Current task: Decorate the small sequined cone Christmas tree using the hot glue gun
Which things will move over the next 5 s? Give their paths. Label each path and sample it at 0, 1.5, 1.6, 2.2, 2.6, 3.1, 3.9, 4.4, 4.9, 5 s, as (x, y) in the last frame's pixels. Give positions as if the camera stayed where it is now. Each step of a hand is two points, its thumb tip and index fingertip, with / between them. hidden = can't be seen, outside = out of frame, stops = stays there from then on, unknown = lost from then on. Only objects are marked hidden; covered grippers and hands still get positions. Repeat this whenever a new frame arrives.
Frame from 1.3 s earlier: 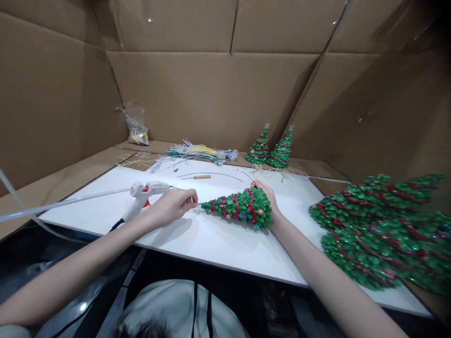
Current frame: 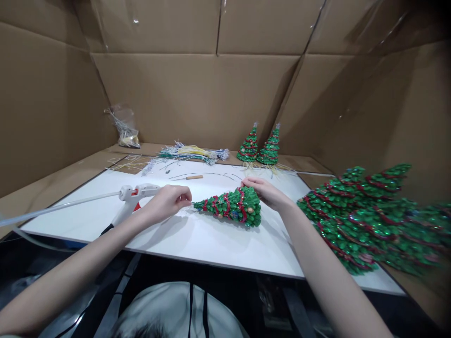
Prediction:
left hand: (191, 202)/(189, 204) (194, 203)/(196, 202) (193, 202)/(195, 203) (198, 202)/(197, 202) (199, 203)/(198, 204) (196, 202)/(197, 204) (193, 200)/(193, 203) (194, 198)/(195, 204) stops
right hand: (242, 181)/(243, 188) (251, 188)/(239, 191) (250, 187)/(239, 190) (254, 197)/(254, 205) (255, 217)/(259, 221) (274, 215)/(280, 223) (259, 224)/(262, 228) (257, 221)/(254, 225) (254, 219)/(247, 217) (251, 218)/(244, 218)

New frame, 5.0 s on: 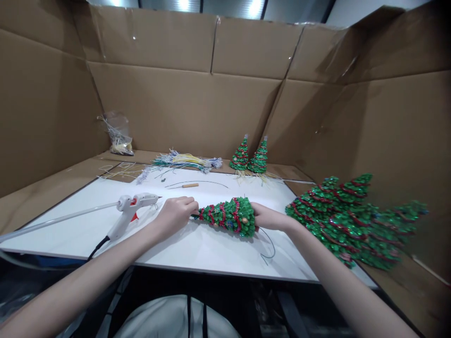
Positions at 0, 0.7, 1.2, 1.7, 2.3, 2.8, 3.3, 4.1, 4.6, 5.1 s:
left hand: (192, 208)/(194, 215) (190, 213)/(188, 217) (192, 212)/(186, 215) (194, 213)/(188, 216) (188, 211)/(190, 211) (190, 209)/(191, 214) (189, 209)/(191, 214) (136, 246)/(148, 236) (132, 221)/(126, 223) (141, 223)/(142, 225)
right hand: (247, 225)/(241, 225) (243, 226)/(240, 223) (235, 225)/(228, 216) (233, 222)/(232, 217) (232, 223)/(236, 223) (231, 222)/(235, 221) (232, 221)/(232, 219) (232, 220)/(234, 222) (231, 219)/(237, 222) (232, 220)/(236, 226)

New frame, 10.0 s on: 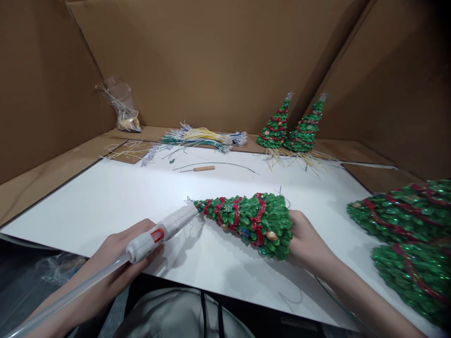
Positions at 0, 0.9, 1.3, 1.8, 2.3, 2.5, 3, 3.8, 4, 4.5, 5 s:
white hot glue gun: (159, 234) (160, 235) (158, 233) (159, 232) (151, 235) (138, 223) (123, 198) (119, 199) stops
left hand: (152, 251)/(153, 258) (154, 253)/(154, 260) (152, 253)/(151, 259) (155, 250)/(154, 258) (150, 252)/(151, 259) (139, 245)/(147, 237) (130, 212)/(136, 207) unknown
right hand: (254, 229)/(260, 237) (255, 231)/(257, 236) (255, 231)/(260, 238) (256, 231)/(259, 238) (258, 232)/(257, 237) (259, 230)/(260, 237) (255, 230)/(263, 237) (258, 227)/(263, 231) (256, 226)/(271, 234) (253, 227)/(271, 235) (255, 227)/(266, 232)

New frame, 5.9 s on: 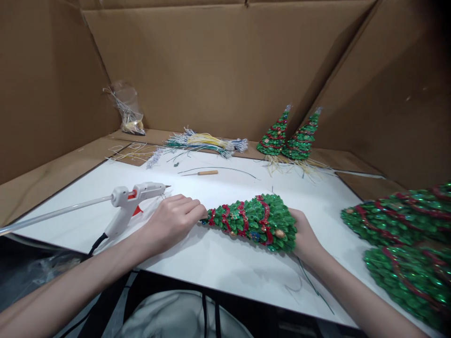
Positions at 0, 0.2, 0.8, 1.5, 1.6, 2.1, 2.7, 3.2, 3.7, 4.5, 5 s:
right hand: (263, 225)/(272, 230) (264, 226)/(272, 230) (262, 227)/(272, 228) (262, 224)/(273, 229) (264, 224)/(274, 230) (262, 222)/(274, 229) (271, 223)/(266, 222) (269, 218)/(264, 213) (270, 219)/(265, 212) (272, 221)/(266, 212) (273, 223)/(264, 210)

